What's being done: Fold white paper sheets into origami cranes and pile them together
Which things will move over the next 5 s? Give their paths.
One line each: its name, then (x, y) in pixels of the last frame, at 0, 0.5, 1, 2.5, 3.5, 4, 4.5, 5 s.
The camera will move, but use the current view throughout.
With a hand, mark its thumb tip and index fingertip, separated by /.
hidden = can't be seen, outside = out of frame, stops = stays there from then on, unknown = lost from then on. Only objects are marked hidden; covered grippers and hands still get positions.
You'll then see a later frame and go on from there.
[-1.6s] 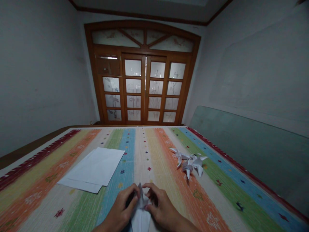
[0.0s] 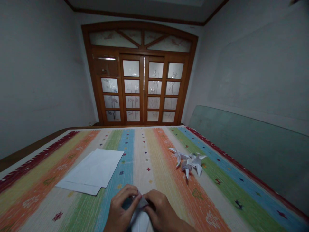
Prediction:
partly folded white paper crane: (141, 213) (145, 209) (146, 209) (142, 194) (142, 194) (144, 200) (143, 204) (142, 208)
left hand: (141, 195)/(139, 201) (141, 203)/(143, 207) (139, 215)/(146, 214) (136, 202)/(141, 199) (136, 203)/(139, 206) (132, 202)/(138, 208) (136, 211)/(138, 207) (136, 199)/(140, 199)
right hand: (146, 209)/(141, 205) (154, 204)/(143, 203) (155, 199)/(145, 203) (150, 201)/(146, 201) (151, 207)/(148, 205) (154, 194)/(146, 191) (150, 200)/(145, 197) (150, 203)/(145, 198)

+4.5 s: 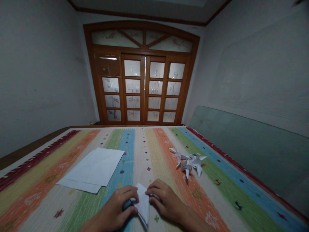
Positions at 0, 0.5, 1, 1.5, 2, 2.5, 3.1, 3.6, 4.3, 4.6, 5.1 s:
left hand: (135, 210)/(138, 206) (136, 198)/(140, 199) (134, 198)/(140, 191) (133, 198)/(137, 179) (134, 198)/(138, 200) (130, 204)/(137, 204) (133, 220)/(141, 204) (136, 219)/(144, 204) (136, 210)/(138, 217) (136, 216)/(140, 218) (135, 214)/(135, 204)
right hand: (150, 199)/(145, 197) (149, 202)/(145, 198) (150, 199)/(148, 201) (151, 199)/(146, 188) (149, 198)/(145, 199) (150, 204)/(144, 205) (152, 205)/(143, 204) (151, 207)/(144, 204) (148, 205)/(143, 201) (146, 221)/(145, 203) (148, 216)/(147, 208)

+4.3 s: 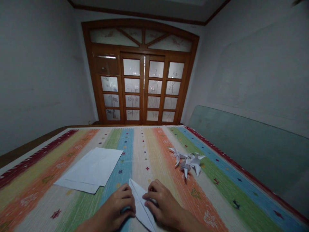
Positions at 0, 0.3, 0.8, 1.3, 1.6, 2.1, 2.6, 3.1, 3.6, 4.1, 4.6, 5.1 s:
left hand: (134, 210)/(136, 217) (135, 216)/(139, 217) (134, 214)/(134, 204) (135, 210)/(133, 206) (135, 209)/(133, 204) (135, 208)/(134, 204) (138, 211)/(145, 215) (133, 212)/(141, 222) (130, 209)/(133, 222) (127, 201)/(127, 212) (121, 200)/(128, 207) (119, 197)/(125, 206)
right hand: (147, 205)/(142, 201) (144, 220)/(144, 203) (147, 216)/(146, 208) (148, 213)/(149, 210) (149, 214)/(149, 209) (149, 213)/(148, 208) (148, 213)/(145, 201) (150, 218)/(144, 200) (153, 221)/(144, 202) (157, 222)/(145, 201) (161, 222)/(147, 202) (163, 217)/(146, 202)

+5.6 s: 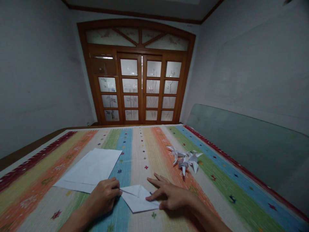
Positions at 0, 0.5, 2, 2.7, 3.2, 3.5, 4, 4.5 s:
partly folded white paper crane: (138, 198) (137, 198) (140, 194) (141, 195) (141, 196) (142, 198) (144, 202) (142, 201)
left hand: (117, 189)/(121, 198) (121, 192)/(125, 194) (129, 204)/(141, 203) (133, 207)/(140, 201) (132, 199)/(139, 200) (132, 202)/(139, 206) (136, 205)/(141, 190) (138, 197)/(139, 195)
right hand: (164, 212)/(146, 200) (163, 213)/(146, 200) (150, 193)/(144, 191) (151, 202)/(142, 190) (150, 202)/(143, 195) (150, 197)/(143, 193) (151, 201)/(143, 187) (148, 194)/(144, 188)

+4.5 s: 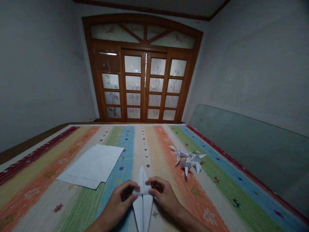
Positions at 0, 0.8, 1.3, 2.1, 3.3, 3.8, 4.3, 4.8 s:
partly folded white paper crane: (143, 198) (142, 199) (141, 203) (140, 206) (139, 208) (142, 200) (142, 199) (143, 203)
left hand: (139, 195)/(139, 193) (138, 195)/(139, 173) (137, 196)/(140, 202) (134, 202)/(141, 200) (134, 196)/(137, 194) (135, 192)/(138, 189) (133, 202)/(138, 200) (131, 207)/(139, 210)
right hand: (149, 192)/(145, 186) (152, 195)/(144, 183) (152, 197)/(144, 198) (149, 197)/(144, 191) (146, 209)/(138, 202) (148, 196)/(146, 178) (156, 201)/(150, 199) (154, 204)/(148, 208)

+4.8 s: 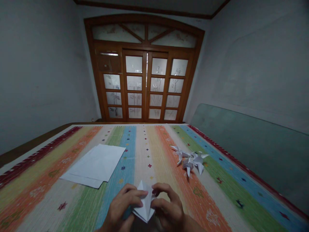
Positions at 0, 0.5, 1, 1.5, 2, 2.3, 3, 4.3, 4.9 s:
partly folded white paper crane: (145, 203) (144, 199) (146, 192) (144, 188) (144, 189) (145, 189) (145, 193) stops
left hand: (133, 207)/(141, 210) (133, 202)/(138, 210) (132, 198)/(138, 198) (140, 193)/(137, 181) (140, 193)/(140, 181) (139, 193)/(139, 186) (137, 192)/(141, 195) (142, 193)/(139, 176) (137, 199)/(143, 200)
right hand: (156, 204)/(150, 208) (157, 204)/(152, 204) (157, 205)/(153, 207) (159, 200)/(151, 201) (151, 190)/(150, 180) (151, 190)/(149, 182) (154, 191)/(149, 200) (147, 193)/(149, 175) (151, 197)/(151, 183)

